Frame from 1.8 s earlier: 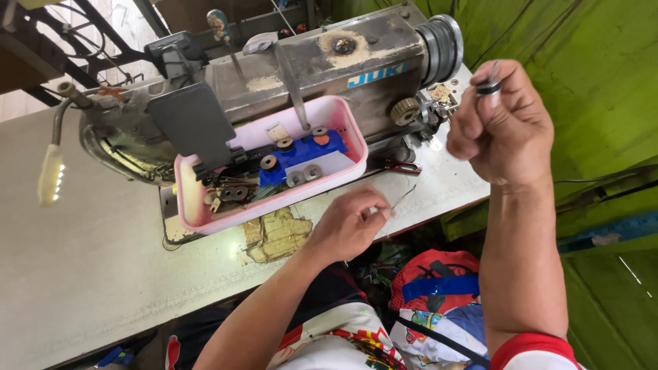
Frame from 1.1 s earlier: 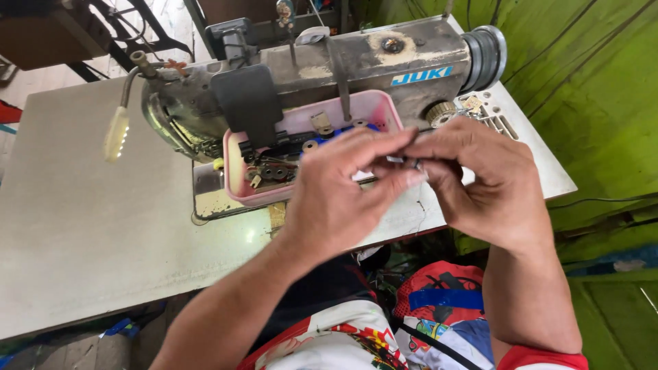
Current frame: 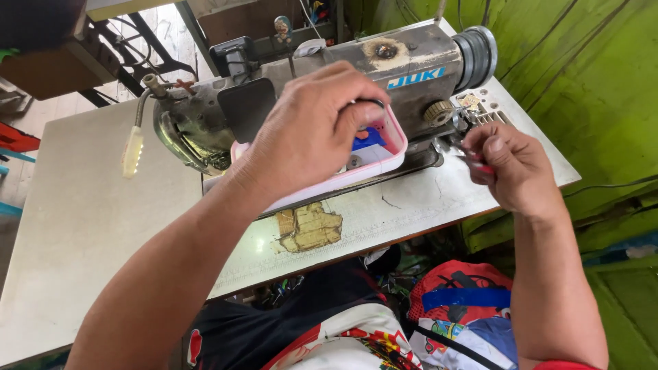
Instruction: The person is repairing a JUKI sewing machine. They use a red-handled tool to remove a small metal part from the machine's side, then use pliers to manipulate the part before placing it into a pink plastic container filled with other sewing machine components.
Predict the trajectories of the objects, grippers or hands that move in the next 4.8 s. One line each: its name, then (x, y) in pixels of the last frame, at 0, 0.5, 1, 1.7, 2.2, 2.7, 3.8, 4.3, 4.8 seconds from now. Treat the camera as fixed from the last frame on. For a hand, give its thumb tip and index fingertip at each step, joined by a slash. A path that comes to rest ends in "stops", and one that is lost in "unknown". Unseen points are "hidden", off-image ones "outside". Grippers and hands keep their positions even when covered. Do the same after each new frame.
red-handled thread snips: (475, 163) (459, 149) (430, 147) (435, 154) (431, 149) (440, 181) (409, 197) stops
metal bobbin with dark thread: (376, 103) (399, 86) (421, 100) (432, 112) (430, 110) (343, 115) hidden (341, 136) (341, 136)
metal bobbin: (359, 128) (359, 128) (359, 128) (359, 128) (359, 128) (359, 128) hidden (350, 94) (422, 180)
thin metal rod tool: (457, 143) (471, 129) (457, 129) (460, 143) (458, 135) (454, 165) (473, 175) (484, 173) hidden
left hand: (372, 105)/(383, 106) (398, 88)/(411, 97) (417, 100)/(431, 106) (427, 111)/(440, 112) (426, 108)/(440, 112) (345, 120)/(359, 108) (355, 132)/(371, 138) (353, 102)/(366, 104) (467, 203)/(476, 162)
right hand: (490, 141)/(463, 148) (487, 158)/(455, 150) (451, 159)/(429, 140) (439, 168)/(428, 149) (431, 162)/(424, 143) (441, 191)/(431, 176) (463, 179)/(445, 179) (474, 177)/(456, 176) (479, 210)/(462, 212)

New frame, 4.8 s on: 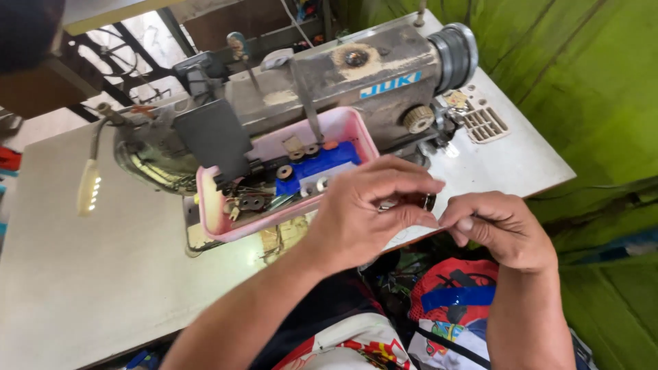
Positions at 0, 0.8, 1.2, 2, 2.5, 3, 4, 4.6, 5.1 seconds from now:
metal bobbin: (389, 203) hidden hidden hidden (425, 225) (422, 221) (410, 210) (401, 200) (407, 216)
thin metal rod tool: hidden hidden (507, 207) (581, 201) (445, 220) (443, 217) hidden hidden hidden
left hand: (440, 224)/(446, 181) (388, 187)/(383, 170) (435, 220)/(430, 204) (321, 223)/(325, 213) (416, 226)/(428, 217) (427, 236)/(427, 212) (423, 217)/(410, 201) (409, 208)/(399, 194) (416, 228)/(409, 213)
right hand: (461, 223)/(443, 224) (613, 197)/(603, 203) (497, 213)/(495, 218) (543, 209)/(542, 211) (436, 228)/(434, 230) (433, 225)/(430, 221) (419, 196)/(417, 210) (410, 210)/(406, 229) (411, 212)/(422, 224)

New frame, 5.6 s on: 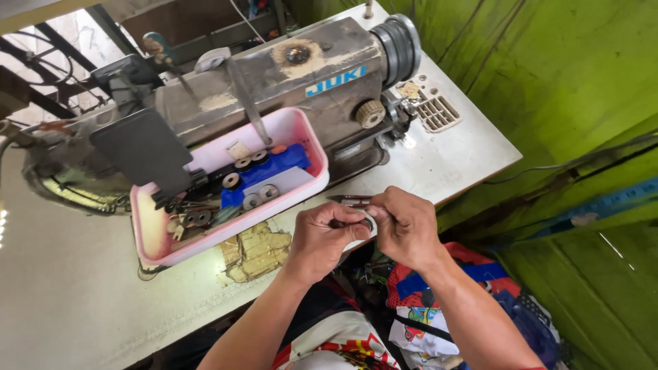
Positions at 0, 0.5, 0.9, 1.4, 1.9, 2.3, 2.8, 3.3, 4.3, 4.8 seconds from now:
metal bobbin: (367, 221) (381, 217) (378, 212) (375, 205) (391, 174) (398, 134) (394, 114) (397, 92) stops
thin metal rod tool: hidden hidden hidden (439, 211) (409, 177) (416, 137) (413, 115) (404, 89) hidden hidden
left hand: (370, 228)/(359, 215) (385, 218)/(374, 210) (398, 259)/(388, 245) (368, 204)/(369, 198) (391, 176)/(387, 170) (399, 138)/(398, 132) (388, 126)/(391, 118) (392, 134)/(402, 135) (397, 146)/(409, 160) (389, 144)/(405, 157)
right hand: (372, 206)/(368, 215) (380, 236)/(388, 250) (401, 202)/(403, 210) (444, 216)/(425, 205) (403, 180)/(397, 180) (411, 135)/(405, 137) (407, 110)/(406, 117) (408, 87)/(405, 93) (412, 77)/(404, 89) (409, 76)/(404, 90)

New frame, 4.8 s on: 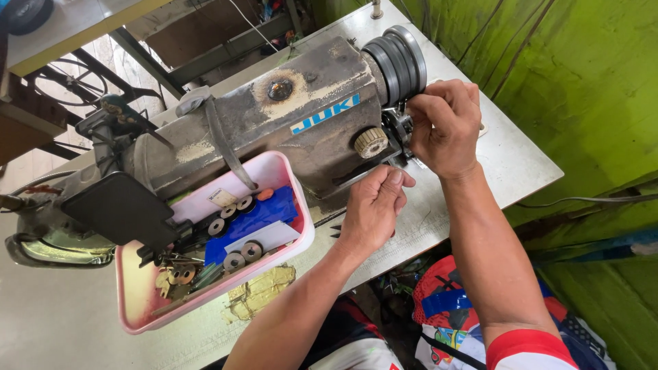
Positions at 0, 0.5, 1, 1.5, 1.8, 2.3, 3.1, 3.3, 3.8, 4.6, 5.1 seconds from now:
left hand: (395, 172)/(414, 185) (395, 173)/(411, 186) (392, 173)/(407, 185) (394, 174)/(409, 187) (394, 175)/(410, 187) (393, 174)/(408, 187) (392, 175)/(405, 188) (392, 175)/(406, 189) (393, 178)/(404, 193) (393, 178)/(408, 191) (398, 180)/(410, 193)

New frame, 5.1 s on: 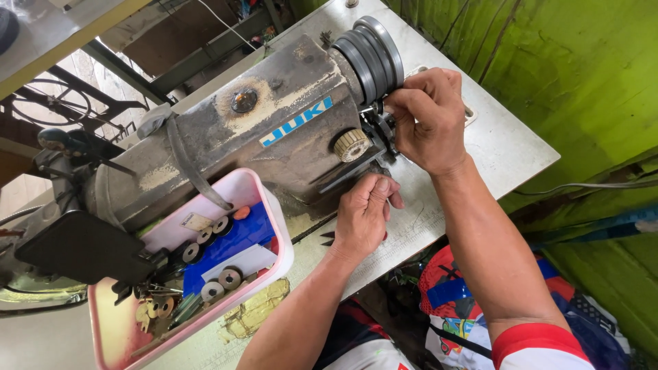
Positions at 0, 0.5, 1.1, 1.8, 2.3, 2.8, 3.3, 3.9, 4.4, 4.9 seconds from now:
metal bobbin: (377, 107) (380, 106) (380, 105) (385, 104) (379, 105) (399, 113) (397, 105) (411, 133) (384, 107) (391, 127)
left hand: (382, 179)/(397, 190) (381, 179)/(397, 190) (386, 179)/(398, 194) (385, 182)/(398, 195) (387, 191)/(399, 204) (341, 252)/(362, 252) (281, 275)/(281, 262) (386, 158)/(396, 153) (392, 203)/(400, 209) (315, 189)/(339, 188)
right hand: (386, 94)/(389, 104) (391, 91)/(391, 105) (400, 93)/(388, 102) (404, 93)/(395, 99) (402, 93)/(391, 102) (415, 101)/(410, 107) (414, 93)/(407, 100) (434, 110)/(419, 130) (404, 93)/(392, 109) (396, 115)/(397, 124)

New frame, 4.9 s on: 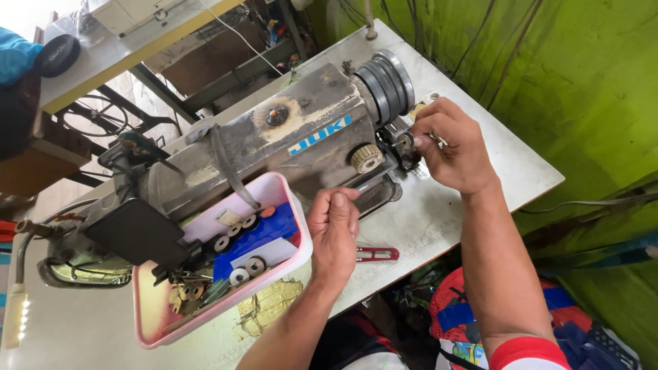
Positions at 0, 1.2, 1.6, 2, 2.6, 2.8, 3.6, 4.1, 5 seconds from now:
metal bobbin: (405, 142) (394, 123) (394, 124) (394, 127) (398, 122) (395, 125) (419, 138) (432, 157) (434, 188)
left hand: (335, 193)/(356, 194) (409, 257)/(420, 273) (405, 250)/(420, 268) (416, 240)/(427, 257) (403, 248)/(414, 263) (404, 251)/(415, 266) (369, 289)/(381, 296) (242, 289)/(251, 293) (354, 221)/(370, 232)
right hand: (409, 131)/(410, 139) (421, 120)/(402, 119) (422, 117)/(403, 122) (421, 119)/(403, 123) (422, 119)/(407, 119) (423, 118)/(405, 121) (432, 130)/(424, 120) (455, 148)/(425, 149) (448, 174)/(425, 177)

